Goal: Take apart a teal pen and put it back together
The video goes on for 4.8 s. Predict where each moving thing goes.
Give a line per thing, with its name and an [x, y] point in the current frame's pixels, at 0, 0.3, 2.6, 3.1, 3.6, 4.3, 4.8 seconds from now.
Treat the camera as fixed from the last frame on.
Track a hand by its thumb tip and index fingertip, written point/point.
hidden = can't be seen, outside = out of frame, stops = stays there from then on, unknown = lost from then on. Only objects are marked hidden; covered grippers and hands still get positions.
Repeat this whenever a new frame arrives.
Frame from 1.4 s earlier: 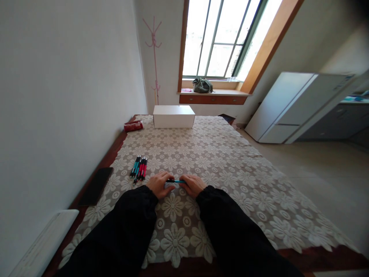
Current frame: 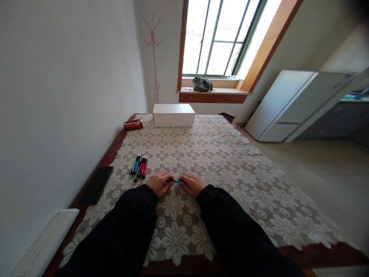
teal pen barrel: [179, 182] [181, 182] [192, 176] [192, 176] [192, 176] [191, 176] [190, 172]
black pen grip and tip section: [171, 181] [173, 182] [166, 175] stops
left hand: [173, 184]/[173, 182] [173, 180]/[170, 184] [166, 177]/[168, 176] stops

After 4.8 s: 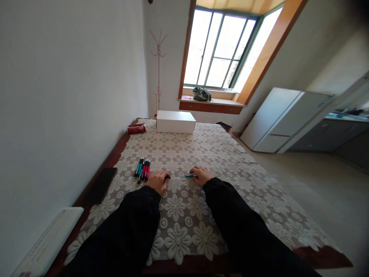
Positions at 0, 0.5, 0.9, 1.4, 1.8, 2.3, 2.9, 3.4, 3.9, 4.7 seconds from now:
teal pen barrel: [191, 176] [201, 175] stops
left hand: [168, 180]/[170, 179] [172, 183]/[174, 182] [170, 181]/[173, 180] [170, 180]/[172, 177] [172, 184]/[172, 184] [172, 187]/[172, 186] [165, 183]/[169, 181] [166, 181]/[170, 181] [166, 185]/[171, 184] [165, 182]/[170, 183]
right hand: [194, 177]/[190, 175] [180, 182]/[180, 183] [182, 180]/[181, 182] [182, 182]/[182, 183] stops

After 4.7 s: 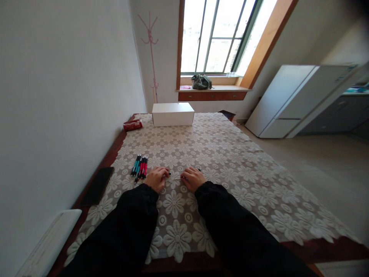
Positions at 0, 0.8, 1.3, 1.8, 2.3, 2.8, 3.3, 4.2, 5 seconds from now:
left hand: [163, 178]/[168, 179] [169, 184]/[170, 182] [170, 181]/[171, 181] [171, 181]/[171, 181] [171, 181]/[171, 181] [171, 180]/[172, 181] stops

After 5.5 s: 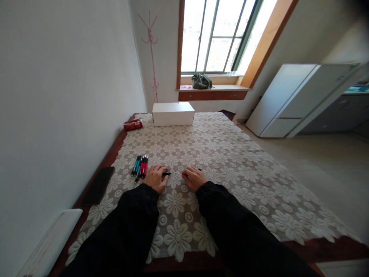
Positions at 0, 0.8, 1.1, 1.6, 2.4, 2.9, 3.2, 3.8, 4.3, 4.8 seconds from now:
black pen grip and tip section: [166, 174] [167, 172] [168, 174] [169, 174] [172, 177] stops
left hand: [167, 177]/[169, 170] [168, 175]/[169, 173] [168, 175]/[170, 173] [169, 176]/[171, 174] [173, 180]/[174, 177] stops

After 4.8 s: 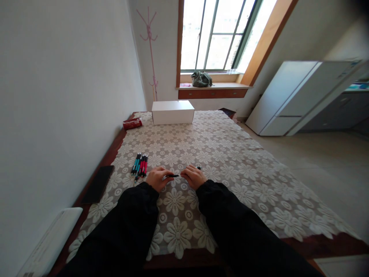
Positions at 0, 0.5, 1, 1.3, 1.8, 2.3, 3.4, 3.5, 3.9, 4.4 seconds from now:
teal pen barrel: [198, 168] [198, 168] [198, 168] [194, 168] [190, 169] [188, 170] [181, 175] stops
right hand: [181, 175]/[181, 178] [181, 176]/[178, 174] [181, 175]/[178, 173] [181, 175]/[180, 171] [193, 171]/[189, 168] [189, 172]/[187, 171] [182, 177]/[180, 176] stops

